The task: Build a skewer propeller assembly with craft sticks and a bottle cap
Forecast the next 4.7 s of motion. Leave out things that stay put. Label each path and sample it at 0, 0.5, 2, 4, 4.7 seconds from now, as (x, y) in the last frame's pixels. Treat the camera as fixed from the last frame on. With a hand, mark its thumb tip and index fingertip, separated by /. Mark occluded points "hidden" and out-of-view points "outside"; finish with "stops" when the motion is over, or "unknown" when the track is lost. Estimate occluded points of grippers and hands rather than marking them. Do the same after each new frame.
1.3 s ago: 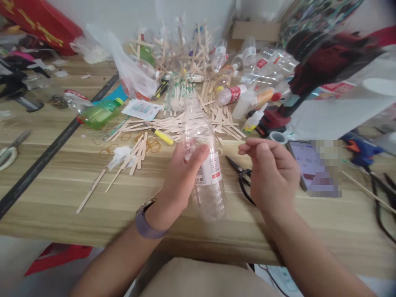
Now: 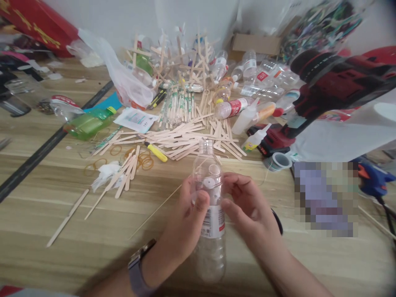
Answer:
clear plastic bottle with red and white label: (209, 213) (210, 220) (208, 221) (207, 218) (210, 217)
left hand: (208, 186)/(208, 180) (221, 195)/(211, 183) (211, 189)/(213, 183) (209, 190)/(212, 184) (200, 189)/(210, 179)
right hand: (221, 196)/(224, 183) (220, 200)/(225, 173) (219, 206)/(225, 173) (251, 260)/(267, 229) (219, 204)/(224, 169)

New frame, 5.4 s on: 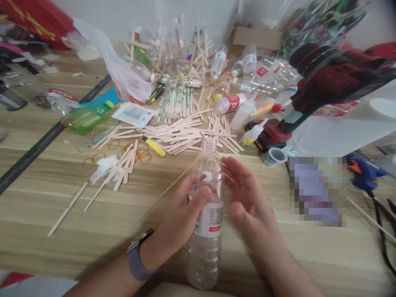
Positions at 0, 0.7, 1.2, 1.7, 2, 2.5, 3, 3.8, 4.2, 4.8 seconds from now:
clear plastic bottle with red and white label: (206, 214) (211, 218) (207, 218) (209, 220) (210, 222) (179, 234) (176, 207) (185, 218) (186, 230) (173, 235)
thin string: hidden hidden hidden hidden hidden hidden (256, 193) (248, 212) (257, 230) (251, 198)
left hand: (211, 183)/(212, 178) (217, 193)/(215, 179) (212, 183)/(220, 182) (212, 182)/(222, 182) (222, 193)/(221, 184) (206, 237)/(206, 197) (166, 215)/(185, 190) (178, 226)/(201, 189) (182, 240)/(205, 196) unknown
right hand: (231, 206)/(227, 160) (221, 199)/(227, 161) (225, 192)/(234, 160) (219, 190)/(232, 160) (222, 192)/(231, 161) (249, 191)/(240, 186) (260, 199)/(250, 195) (243, 228)/(217, 207) (251, 238)/(230, 237) (259, 192)/(256, 196)

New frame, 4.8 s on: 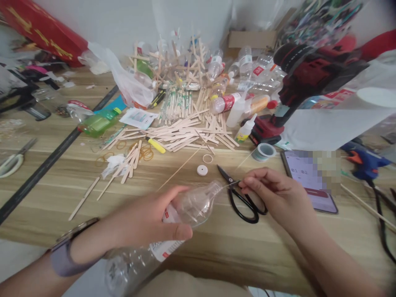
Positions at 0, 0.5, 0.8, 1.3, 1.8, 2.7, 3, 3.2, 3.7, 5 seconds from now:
clear plastic bottle with red and white label: (169, 216) (162, 220) (168, 192) (147, 196) stops
thin string: (235, 182) (261, 161) (262, 154) (227, 208) (220, 198) (218, 210) (231, 202) (230, 202) (218, 187) (215, 191)
gray thread spool: (264, 152) (245, 155) (246, 154) (246, 154) (246, 154) (246, 154) (246, 154) (246, 154) (259, 155) (273, 157)
black scissors: (239, 195) (239, 195) (239, 195) (239, 195) (254, 192) (258, 189) stops
right hand: (242, 176)/(243, 183) (275, 148)/(275, 154) (276, 160)/(275, 164) (238, 208)/(234, 196) (257, 199)/(252, 189) (237, 216)/(225, 222) (248, 192)/(241, 199) (250, 158)/(255, 159) (264, 155)/(262, 154) (225, 196)/(216, 202)

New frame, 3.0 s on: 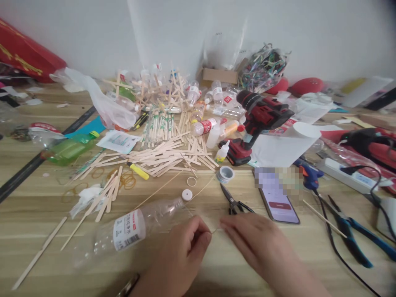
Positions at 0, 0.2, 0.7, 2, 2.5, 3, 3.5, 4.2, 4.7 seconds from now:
thin string: (215, 231) (214, 231) (202, 215) (200, 220) (206, 215) (201, 211) (198, 215) (198, 215) (182, 211)
gray thread spool: (225, 174) (225, 174) (235, 176) (246, 177) stops
left hand: (208, 232)/(207, 245) (209, 229)/(206, 243) (197, 214)/(195, 227) (196, 217)/(196, 230) (197, 215)/(193, 228) (196, 211)/(192, 224) (195, 212)/(191, 226) (195, 216)/(192, 227) (198, 240)/(196, 251)
right hand: (228, 219)/(223, 225) (228, 181)/(232, 181) (239, 176)/(238, 175) (209, 225)/(201, 233) (219, 211)/(215, 219) (209, 213)/(202, 216) (206, 215)/(199, 217) (207, 212)/(200, 207) (175, 176)/(169, 175)

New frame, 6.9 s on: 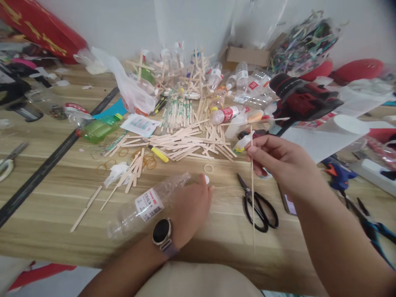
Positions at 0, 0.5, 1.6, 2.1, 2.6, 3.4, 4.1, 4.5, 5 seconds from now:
wooden skewer with craft-stick propeller: (252, 181) (291, 143) (245, 160) (224, 209) (234, 215) (234, 215) (235, 214) (239, 220) (233, 219)
white bottle cap with hole: (206, 179) (214, 190) (224, 196) (215, 175) (211, 169) stops
thin string: (224, 187) (230, 203) hidden hidden hidden hidden hidden hidden hidden
left hand: (208, 189)/(202, 182) (211, 195)/(210, 192) (225, 203)/(225, 193) (219, 176)/(218, 174) (215, 168)/(216, 176) (219, 178)/(220, 185) (213, 177)/(219, 184) (209, 191)/(216, 186) (222, 182)/(233, 184)
right hand: (243, 148)/(248, 153) (307, 114)/(308, 117) (250, 136)/(255, 142) (218, 196)/(211, 188) (237, 230)/(248, 251) (241, 240)/(258, 260) (242, 238)/(260, 258) (239, 232)/(255, 248) (240, 217)/(237, 224)

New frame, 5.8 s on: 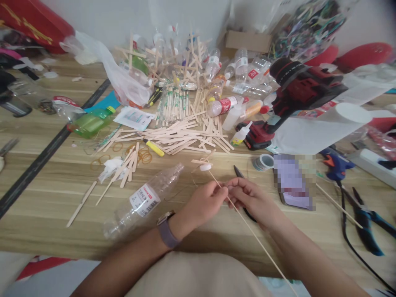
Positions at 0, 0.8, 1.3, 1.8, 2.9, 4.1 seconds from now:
clear plastic bottle with red and white label: (145, 200) (145, 200) (145, 200) (123, 206) (132, 198) (132, 198)
wooden skewer with craft-stick propeller: (239, 213) (232, 217) (234, 216) (244, 209) (226, 212) (227, 214)
white bottle cap with hole: (205, 167) (209, 174) (207, 177) (218, 165) (204, 173) (204, 174)
thin string: hidden (218, 190) (218, 191) (208, 185) (214, 191) (211, 193)
left hand: (227, 187)/(230, 197) (213, 193)/(216, 199) (215, 192)/(218, 197) (163, 186)/(162, 168) (207, 190)/(209, 182) (198, 198)/(210, 193)
right hand: (226, 184)/(226, 191) (223, 191)/(221, 193) (219, 192)/(218, 198) (226, 181)/(227, 187) (216, 190)/(218, 197) (217, 194)/(213, 196)

